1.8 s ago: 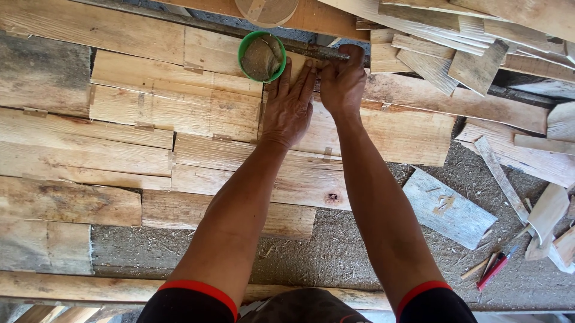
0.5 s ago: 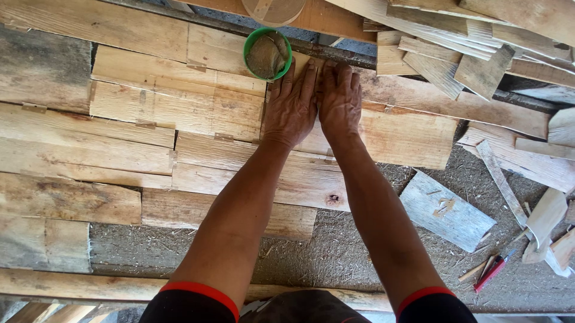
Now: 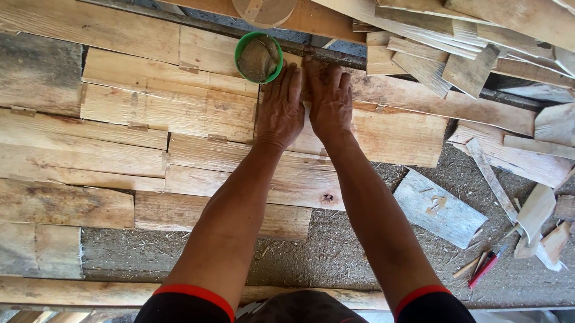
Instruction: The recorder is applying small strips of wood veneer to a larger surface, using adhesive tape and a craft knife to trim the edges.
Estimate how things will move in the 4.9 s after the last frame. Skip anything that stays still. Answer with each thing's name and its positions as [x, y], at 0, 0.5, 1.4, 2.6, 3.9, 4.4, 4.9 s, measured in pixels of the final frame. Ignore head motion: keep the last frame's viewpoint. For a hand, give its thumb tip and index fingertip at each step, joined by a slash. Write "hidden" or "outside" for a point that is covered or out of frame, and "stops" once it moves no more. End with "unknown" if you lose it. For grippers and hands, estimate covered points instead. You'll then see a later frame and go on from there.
left hand: [299, 99]/[297, 67] [294, 98]/[297, 68] [297, 96]/[300, 69] [317, 102]/[307, 66] [222, 294]/[230, 290] outside [247, 313]/[245, 309]
right hand: [314, 99]/[309, 56] [313, 96]/[312, 55] [343, 194]/[345, 179] [344, 230]/[351, 217] [339, 233]/[346, 218] [350, 228]/[358, 211] [344, 307]/[343, 298]

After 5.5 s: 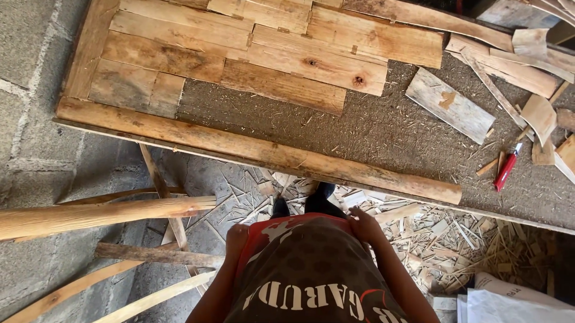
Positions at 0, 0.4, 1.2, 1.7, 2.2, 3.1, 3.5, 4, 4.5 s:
short brown rectangular veneer strip: [283, 87] [283, 87] [283, 87] [283, 87] [283, 87] [275, 104] [279, 100] [276, 98] [270, 91]
left hand: [247, 227]/[249, 228] [265, 191]/[282, 197] [277, 202]/[284, 202] [298, 192]/[292, 184] [311, 190]/[300, 169] [212, 116]/[205, 102] [217, 111]/[208, 90] [218, 109]/[208, 90] [215, 108]/[214, 90]
right hand: [348, 218]/[349, 211] [279, 212]/[271, 196] [285, 201]/[279, 198] [306, 201]/[293, 187] [307, 174]/[300, 167] [332, 131]/[338, 133] [332, 122]/[340, 128] stops

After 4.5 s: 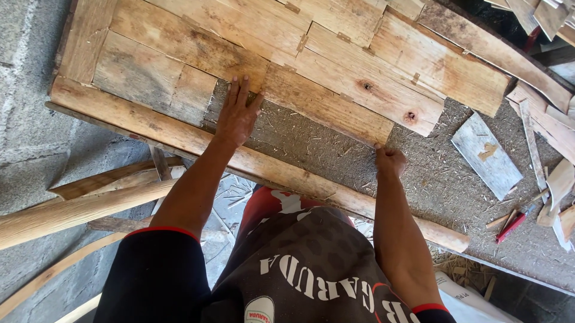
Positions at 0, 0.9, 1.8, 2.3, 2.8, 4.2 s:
short brown rectangular veneer strip: [327, 105] [329, 103] [328, 103] [329, 105] [330, 105] [339, 113]
left hand: [260, 110]/[264, 89] [260, 109]/[264, 88] [260, 109]/[261, 85] [262, 106]/[265, 80] [270, 100]/[265, 76] [256, 102]/[270, 82]
right hand: [377, 146]/[382, 153] [378, 147]/[383, 154] [376, 147]/[383, 154] [377, 148]/[383, 156] [376, 149]/[383, 157] [435, 206]/[440, 203]

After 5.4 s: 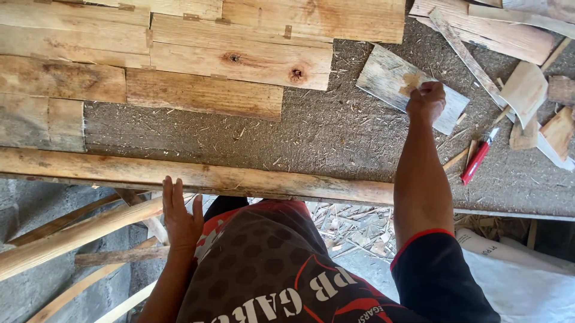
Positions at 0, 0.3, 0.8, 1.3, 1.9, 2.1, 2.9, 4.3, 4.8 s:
small piece of brown paper tape: [417, 83] [414, 82] [422, 108] [315, 153] [262, 171] [246, 157] [195, 56] outside outside
left hand: [199, 195]/[178, 179] [197, 194]/[175, 180] [203, 192]/[184, 177] [267, 176]/[271, 175] [264, 166]/[266, 164] [249, 156]/[249, 154] [187, 54]/[189, 52] outside outside
right hand: [415, 91]/[424, 88] [417, 90]/[421, 91] [428, 105]/[430, 106] [316, 149]/[318, 147] [264, 178]/[262, 180] [251, 161]/[246, 160] [202, 55]/[205, 55] outside outside

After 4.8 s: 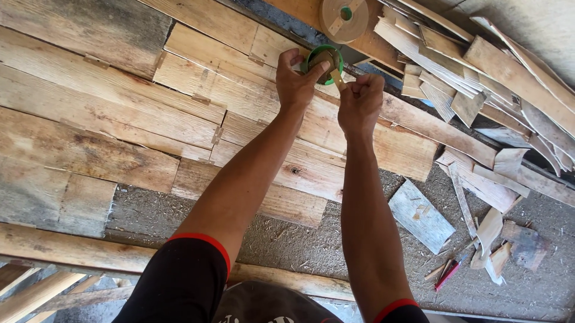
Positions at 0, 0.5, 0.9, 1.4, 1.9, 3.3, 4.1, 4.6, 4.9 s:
small piece of brown paper tape: [337, 78] [328, 71] [319, 65] [315, 65] [293, 94] [158, 179] stops
left hand: [326, 62]/[298, 49] [324, 63]/[320, 47] [311, 57]/[306, 41] [312, 59]/[303, 40] [282, 90]/[272, 82] [149, 196]/[142, 176] [163, 191]/[143, 174] stops
right hand: [343, 84]/[359, 81] [336, 75]/[351, 67] [336, 72]/[352, 65] [320, 62]/[336, 66] [336, 86]/[338, 86] [169, 183]/[172, 183] [164, 182]/[173, 178] [159, 179]/[177, 175] [159, 173]/[180, 171]

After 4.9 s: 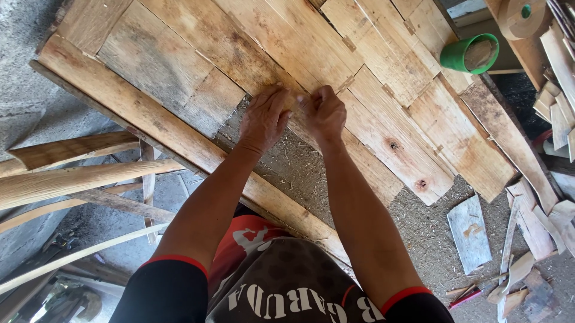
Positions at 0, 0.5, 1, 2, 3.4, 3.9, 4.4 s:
left hand: [290, 110]/[287, 86] [275, 105]/[287, 84] [278, 109]/[287, 85] [280, 115]/[288, 99] [294, 267]/[300, 241] [292, 248]/[292, 223] [344, 238]/[334, 218]
right hand: [299, 93]/[314, 101] [288, 111]/[311, 93] [297, 94]/[315, 96] [317, 242]/[326, 231] [305, 269]/[309, 262] [356, 279]/[357, 272] [389, 268]/[390, 261]

